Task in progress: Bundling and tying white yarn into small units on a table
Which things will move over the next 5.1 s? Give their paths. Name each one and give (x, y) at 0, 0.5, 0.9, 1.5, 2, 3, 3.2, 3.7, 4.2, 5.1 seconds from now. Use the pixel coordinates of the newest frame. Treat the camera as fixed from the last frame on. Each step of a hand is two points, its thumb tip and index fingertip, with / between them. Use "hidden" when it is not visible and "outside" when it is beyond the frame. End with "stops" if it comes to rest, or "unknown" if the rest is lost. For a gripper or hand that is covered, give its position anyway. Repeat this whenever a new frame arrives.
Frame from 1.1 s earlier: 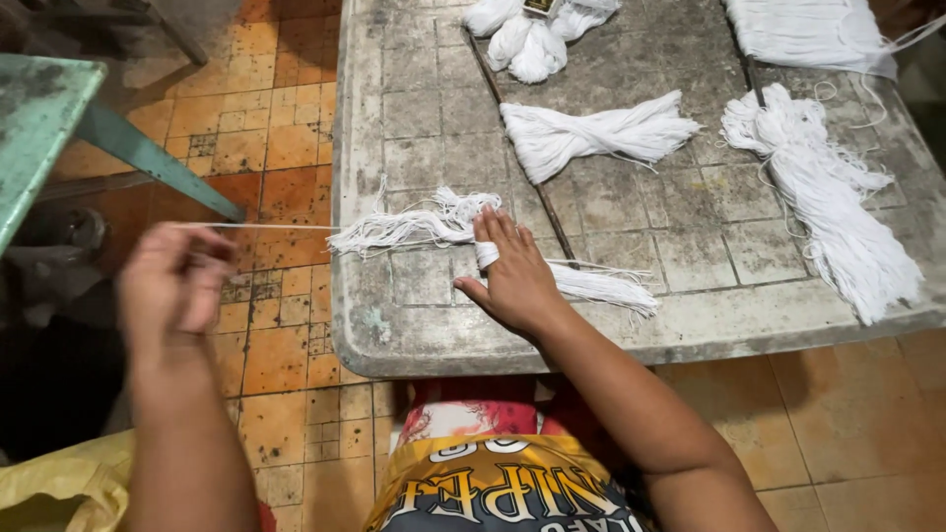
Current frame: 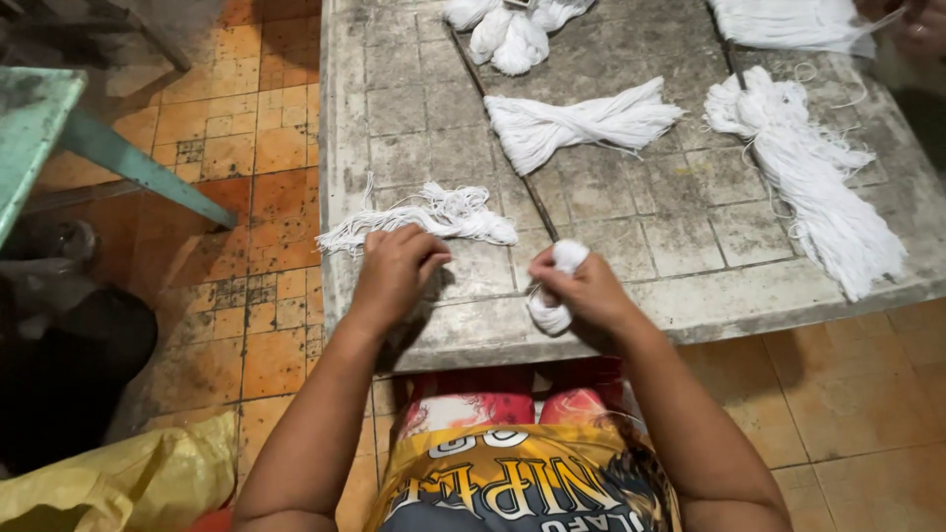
small white yarn bundle: (554, 288) (573, 289) (573, 287) (573, 287) (598, 285) (574, 301) (586, 296) (540, 319) (562, 310) (564, 312)
single white yarn strand: (485, 273) (454, 296) (453, 299) (477, 276) (486, 250) (525, 300) (526, 294) (523, 292) (523, 299) (530, 293)
left hand: (452, 260)/(443, 255) (365, 285)/(364, 279) (360, 310)/(359, 305) (403, 282)/(397, 281) (381, 275)/(372, 275) (526, 302)/(529, 289) (523, 303)/(522, 294) (520, 297)/(521, 293) (517, 298)/(513, 297) (519, 296)/(517, 289)
right hand: (529, 271)/(529, 268) (563, 247)/(563, 249) (574, 237)/(571, 241) (573, 239)/(569, 243) (619, 237)/(611, 239) (529, 298)/(530, 295) (536, 296)/(537, 290) (515, 303)/(506, 294) (529, 294)/(529, 294) (563, 284)/(555, 296)

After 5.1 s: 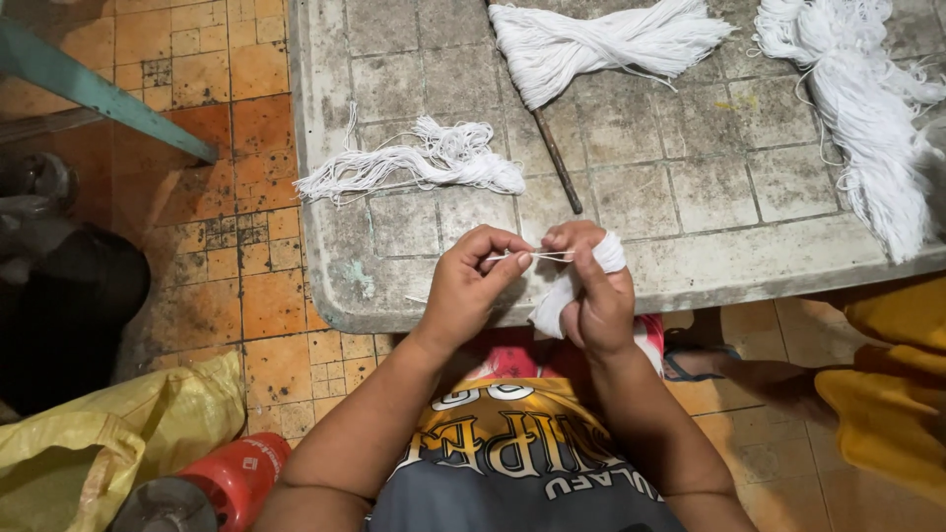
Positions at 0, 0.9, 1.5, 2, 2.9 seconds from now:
small white yarn bundle: (582, 278) (593, 266) (578, 212) stops
left hand: (531, 259)/(529, 250) (509, 274)/(513, 275) (410, 193)/(402, 184) stops
right hand: (583, 246)/(573, 259) (699, 183)/(682, 146) (485, 228)/(476, 187) (486, 226)/(483, 202) (490, 222)/(484, 214)

